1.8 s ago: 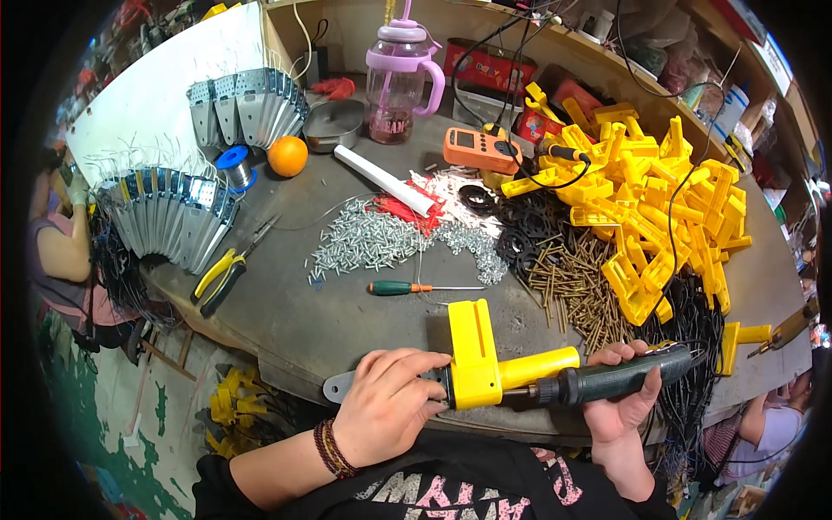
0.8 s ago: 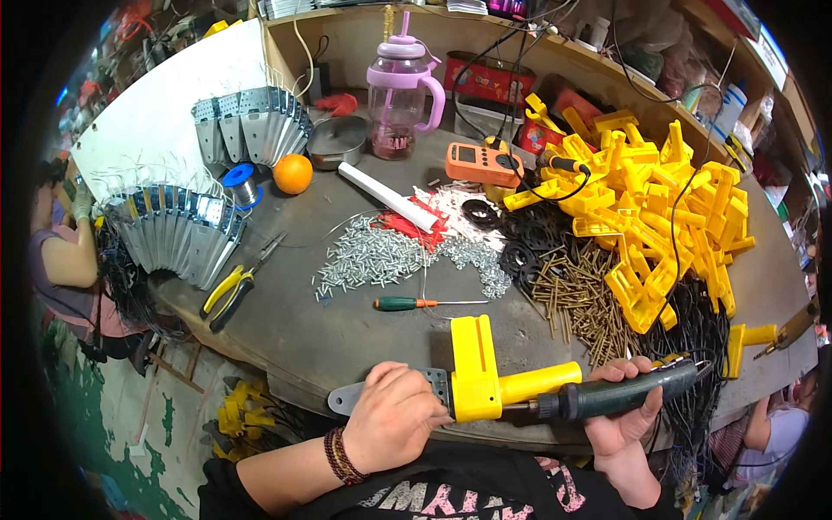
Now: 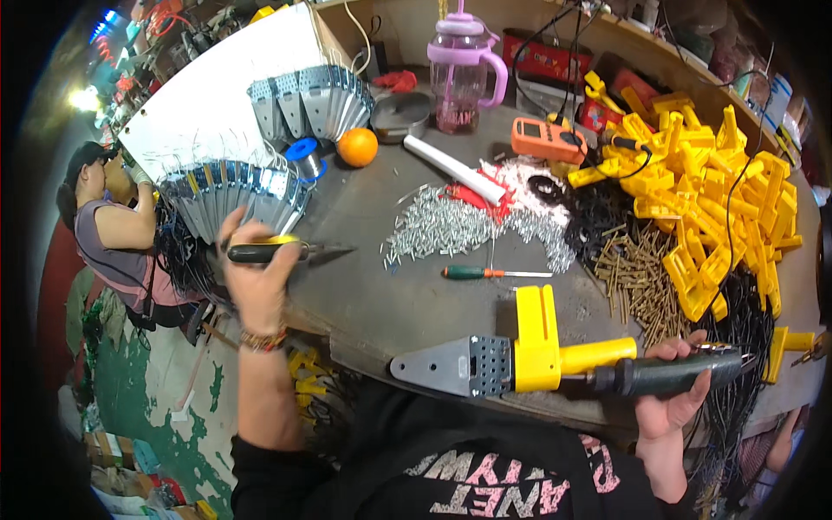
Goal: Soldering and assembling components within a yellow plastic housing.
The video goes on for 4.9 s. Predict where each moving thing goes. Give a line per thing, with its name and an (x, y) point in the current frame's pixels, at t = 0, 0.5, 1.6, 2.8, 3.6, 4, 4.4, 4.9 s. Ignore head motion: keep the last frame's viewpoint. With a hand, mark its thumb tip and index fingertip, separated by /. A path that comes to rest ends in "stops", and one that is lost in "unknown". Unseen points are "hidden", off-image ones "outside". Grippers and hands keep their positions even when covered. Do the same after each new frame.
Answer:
dark green electric screwdriver: (668, 373) (660, 376) (673, 359) (657, 335) (662, 339) stops
yellow and black pliers: (283, 251) (435, 314) (299, 270) (307, 268) stops
left hand: (284, 239)/(271, 242) (475, 309)/(454, 234) (273, 275)/(258, 272) (507, 243)/(509, 240) (485, 357)/(484, 348) (489, 360)/(485, 350) (490, 360)/(489, 347) (491, 361)/(492, 346)
right hand: (706, 374)/(701, 331) (706, 379)/(698, 336) (726, 370)/(719, 323) (707, 339)/(691, 292) (709, 336)/(697, 296) (708, 336)/(699, 303) (711, 336)/(700, 293) (709, 338)/(701, 308)

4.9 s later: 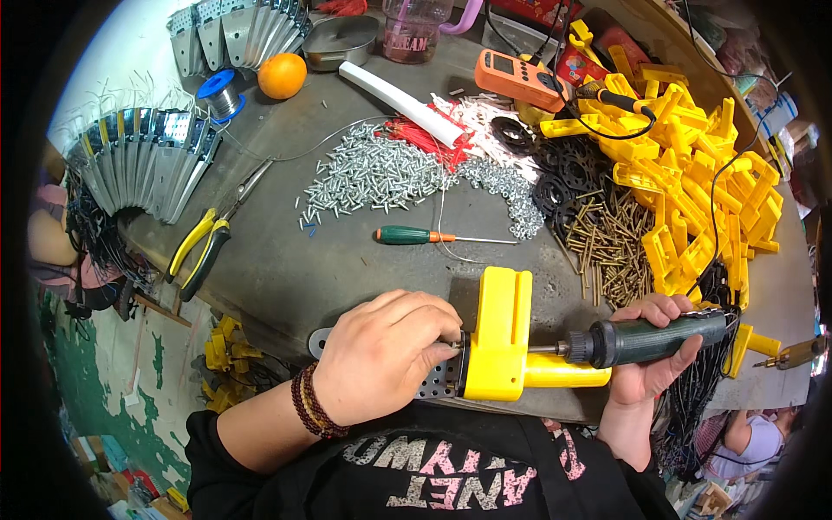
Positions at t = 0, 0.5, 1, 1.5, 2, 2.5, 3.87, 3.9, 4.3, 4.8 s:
dark green electric screwdriver: (646, 339) (648, 340) (648, 338) (637, 335) (633, 337) (632, 338) (640, 349) (641, 351) (727, 344) (698, 309)
yellow and black pliers: (213, 230) (213, 230) (213, 230) (208, 239) (235, 206) (370, 241) (412, 215) (411, 220) (153, 208) (200, 216)
left hand: (444, 351)/(446, 336) (443, 353)/(445, 342) (442, 350)/(446, 345) (201, 281)/(181, 269) (145, 169)/(202, 164) (354, 183)/(389, 126) (479, 203)/(455, 110) (479, 207)/(450, 108) (103, 179)/(101, 184) (323, 192)/(309, 157)
right hand: (698, 347)/(692, 309) (700, 348)/(692, 311) (698, 351)/(694, 309) (689, 344)/(683, 292) (687, 344)/(677, 293) (687, 349)/(679, 293) (682, 374)/(686, 327) (684, 377)/(687, 330) (751, 323)/(743, 290) (561, 372)/(574, 343)

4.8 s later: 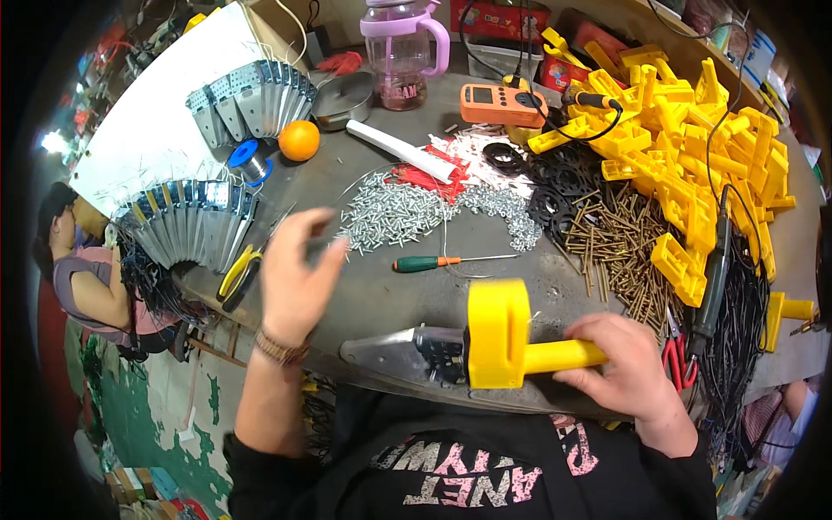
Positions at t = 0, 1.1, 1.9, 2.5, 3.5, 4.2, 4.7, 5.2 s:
yellow housing with metal heating plate: (495, 351) (513, 347) (494, 336) (485, 339) (477, 337) stops
white sticker strip: (402, 149) (506, 359) (454, 139) stops
black power cord: hidden hidden hidden hidden (783, 315) (651, 266) (659, 286) (656, 287)
left hand: (338, 242)/(323, 215) (484, 388)/(506, 344) (462, 357)/(477, 303) (449, 367)/(463, 319) (497, 458)/(525, 420) (518, 389)/(524, 376) (485, 220)/(483, 205) (459, 168)/(461, 159)
right hand: (569, 370)/(576, 342) (548, 369)/(557, 352) (515, 412)/(511, 409) (549, 381)/(543, 364) (786, 269)/(768, 256) (637, 305)/(660, 276) (538, 398)/(533, 394) (533, 411)/(525, 397)

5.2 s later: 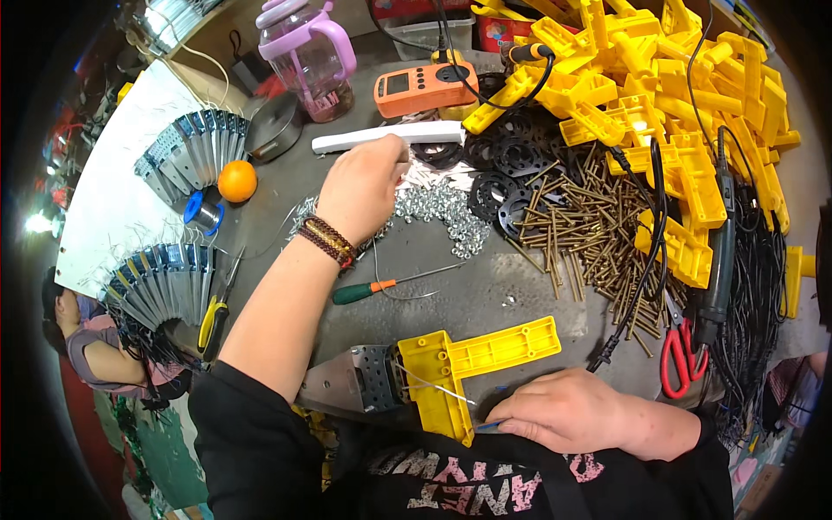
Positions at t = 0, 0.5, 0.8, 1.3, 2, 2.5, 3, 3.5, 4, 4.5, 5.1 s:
black power cord: (647, 273) (648, 269) (649, 264) (651, 280) (651, 290) (657, 294) (657, 296) (650, 302) (641, 300) (639, 299) (633, 303)
small white insulating sleeve: hidden hidden hidden (438, 421) (437, 422) (436, 422) (437, 422) (436, 428) (459, 437) (469, 438) (474, 448)
left hand: (397, 169)/(396, 159) (411, 180)/(417, 169) (374, 219)/(376, 204) (464, 432)/(467, 410) (446, 420)/(465, 407) (435, 429)/(441, 408) (443, 426)/(437, 416) (449, 434)/(449, 418) (453, 444)/(449, 428) (465, 441)/(454, 433) (488, 466)/(477, 441)
right hand: (505, 432)/(495, 418) (503, 430)/(495, 415) (509, 406)/(501, 392) (494, 431)/(491, 418) (491, 432)/(495, 416) (501, 432)/(489, 413) (503, 432)/(505, 425) (489, 449)/(493, 442) (484, 447)/(487, 438) (496, 451)/(486, 440) (513, 458)/(503, 433)

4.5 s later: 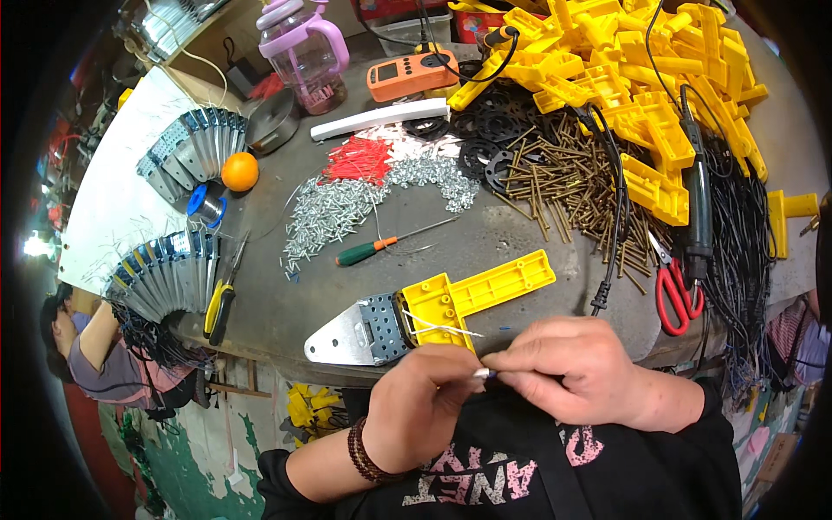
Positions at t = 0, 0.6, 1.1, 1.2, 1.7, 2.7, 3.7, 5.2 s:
black power cord: (618, 214) (612, 216) (611, 221) (609, 222) (605, 222) (603, 220) (601, 229) (585, 220)
small white insulating sleeve: (480, 373) (486, 387) (501, 397) (499, 396) (492, 394) (494, 389) hidden (495, 366)
left hand: (476, 381)/(465, 365) (501, 408)/(488, 376) (486, 412)/(490, 394) (487, 406)/(502, 386) (480, 406)/(480, 394) (484, 402)/(479, 389) (489, 422)/(498, 412) (465, 384)/(464, 367)
right hand: (508, 383)/(497, 370) (526, 386)/(512, 355) (513, 409)/(486, 363) (509, 414)/(482, 363) (511, 409)/(491, 360) (521, 398)/(528, 387) (518, 431)/(526, 403) (505, 383)/(497, 337)

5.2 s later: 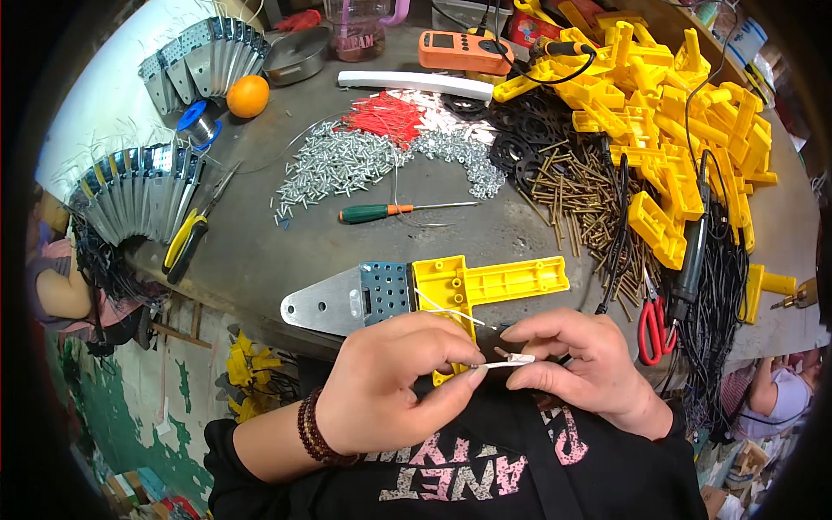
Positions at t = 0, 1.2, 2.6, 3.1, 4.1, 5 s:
black power cord: (620, 240) (618, 239) (616, 233) (626, 226) (617, 241) (605, 226)
red LED with sleeved lead: hidden hidden (402, 111) (515, 283) hidden hidden
left hand: (471, 378)/(474, 359) (464, 369)/(449, 327) (401, 121)/(386, 120) (504, 320)/(496, 313) (453, 363)/(452, 365) (456, 336)/(454, 329)
right hand: (508, 382)/(510, 334) (510, 379)/(513, 371) (502, 366)/(490, 371) (528, 338)/(523, 329) (489, 366)/(490, 356) (499, 366)/(520, 347)

